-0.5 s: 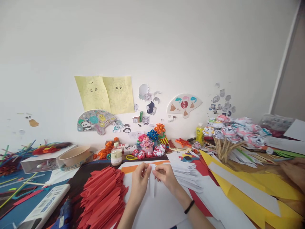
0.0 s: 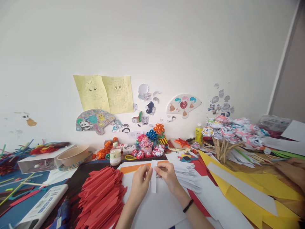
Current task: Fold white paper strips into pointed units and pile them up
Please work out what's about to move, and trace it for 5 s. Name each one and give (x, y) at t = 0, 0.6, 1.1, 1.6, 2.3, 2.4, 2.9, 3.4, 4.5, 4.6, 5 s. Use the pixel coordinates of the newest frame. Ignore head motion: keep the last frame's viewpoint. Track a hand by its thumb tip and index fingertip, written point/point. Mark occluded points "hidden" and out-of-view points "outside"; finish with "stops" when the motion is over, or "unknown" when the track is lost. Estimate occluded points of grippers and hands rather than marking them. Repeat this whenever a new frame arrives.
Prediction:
white paper strip: (154, 176) (160, 170) (160, 167) (157, 167) (151, 173) (152, 174) (151, 177) (154, 175) (156, 177) stops
left hand: (152, 169)/(151, 176) (157, 173)/(155, 183) (157, 172)/(155, 183) (154, 172)/(155, 179) (146, 167)/(147, 168) (147, 167)/(147, 169) (144, 169)/(145, 165) (147, 166)/(147, 167) stops
right hand: (153, 167)/(155, 175) (160, 162)/(161, 168) (163, 159)/(163, 165) (157, 163)/(154, 162) (153, 166)/(150, 165) (153, 166)/(149, 165) (150, 171)/(147, 166) (151, 168)/(149, 165) (152, 170)/(150, 174) stops

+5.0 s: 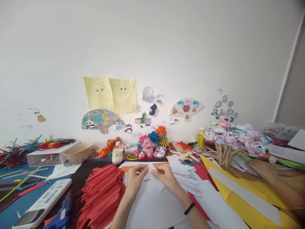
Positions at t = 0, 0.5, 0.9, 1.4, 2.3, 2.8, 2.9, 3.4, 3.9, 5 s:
white paper strip: (156, 177) (157, 179) (158, 178) (158, 177) (151, 161) (154, 161) stops
left hand: (149, 167)/(150, 166) (149, 167)/(149, 170) (150, 168)/(150, 174) (150, 170)/(149, 176) (145, 164)/(143, 166) (152, 171)/(153, 170) (149, 173)/(152, 163) (150, 174)/(157, 173) (153, 172)/(157, 168) (151, 167)/(151, 172)
right hand: (152, 170)/(151, 174) (151, 171)/(158, 178) (152, 170)/(154, 175) (153, 169)/(152, 171) (154, 166)/(154, 165) (155, 165)/(155, 171) (155, 166)/(157, 172) (158, 168)/(158, 171) (156, 166)/(156, 170) (152, 170)/(150, 170)

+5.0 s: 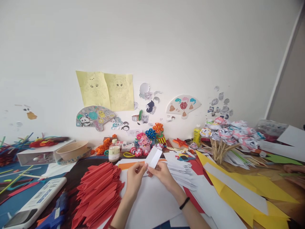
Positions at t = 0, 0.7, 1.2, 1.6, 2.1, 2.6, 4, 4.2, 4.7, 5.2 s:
white paper strip: (152, 158) (154, 158) (153, 160) (150, 162) (151, 174) (152, 173) (152, 174) (153, 175) (153, 174) (154, 171)
right hand: (148, 167)/(147, 167) (150, 165)/(150, 168) (149, 167)/(148, 169) (149, 167)/(148, 168) (148, 167)/(149, 170) (149, 165)/(149, 169) (148, 168)/(147, 171) (148, 168)/(146, 170) (148, 168)/(150, 173) (150, 166)/(147, 167)

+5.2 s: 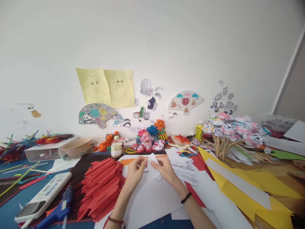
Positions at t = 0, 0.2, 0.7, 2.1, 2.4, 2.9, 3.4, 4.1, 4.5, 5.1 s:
white paper strip: (155, 167) (156, 167) (156, 168) (152, 164) (151, 156) (155, 156) (157, 156) (152, 156) stops
left hand: (147, 159)/(147, 165) (148, 160)/(148, 165) (149, 161)/(148, 166) (147, 160)/(146, 161) (147, 158)/(145, 160) (151, 161)/(150, 163) (147, 166)/(154, 159) (148, 163)/(151, 165) (150, 161)/(150, 162) (150, 161)/(151, 163)
right hand: (151, 162)/(148, 162) (151, 161)/(149, 161) (150, 163)/(149, 165) (153, 161)/(153, 158) (154, 157)/(159, 147) (152, 160)/(154, 164) (156, 160)/(160, 167) (153, 162)/(152, 165) (152, 163)/(149, 163) (152, 163)/(149, 164)

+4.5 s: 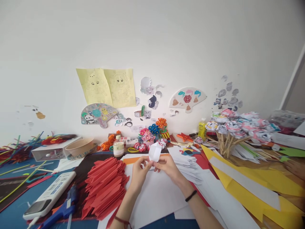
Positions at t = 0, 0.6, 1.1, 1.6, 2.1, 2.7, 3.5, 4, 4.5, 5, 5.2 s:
white paper strip: (154, 155) (154, 154) (154, 154) (154, 155) (157, 156) (158, 155) (158, 157) (153, 163) stops
left hand: (152, 161)/(152, 161) (151, 160)/(152, 163) (152, 160)/(153, 162) (151, 160)/(152, 162) (152, 160)/(153, 164) (150, 159)/(152, 163) (150, 160)/(151, 162) (147, 160)/(147, 160) stops
right hand: (153, 163)/(151, 163) (154, 163)/(151, 163) (154, 162)/(151, 163) (153, 163)/(151, 163) (154, 161)/(151, 164) (155, 161)/(154, 164) (155, 160)/(153, 161) (157, 159)/(158, 161) (158, 162)/(159, 163) (158, 162)/(158, 161) (158, 162)/(158, 160)

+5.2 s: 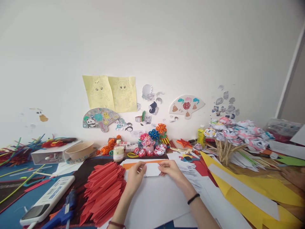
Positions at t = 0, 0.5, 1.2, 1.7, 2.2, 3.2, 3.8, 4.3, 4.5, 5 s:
white paper strip: (152, 170) (152, 168) (152, 168) (160, 185) (162, 186) (162, 188) (162, 189) (161, 185) (163, 179) (162, 184)
left hand: (146, 166)/(147, 166) (145, 165)/(147, 164) (146, 165)/(147, 163) (151, 182)/(153, 183) (154, 183)/(157, 184) (158, 188)/(160, 187) (155, 188)/(159, 190) (157, 183)/(158, 183) (157, 175)/(155, 170) (158, 186)/(156, 188)
right hand: (158, 167)/(158, 165) (159, 165)/(157, 163) (160, 164)/(157, 162) (165, 179)/(164, 178) (168, 182)/(166, 182) (166, 182)/(165, 186) (172, 185)/(166, 187) (166, 184)/(164, 186) (165, 177)/(167, 177) (165, 177)/(165, 177)

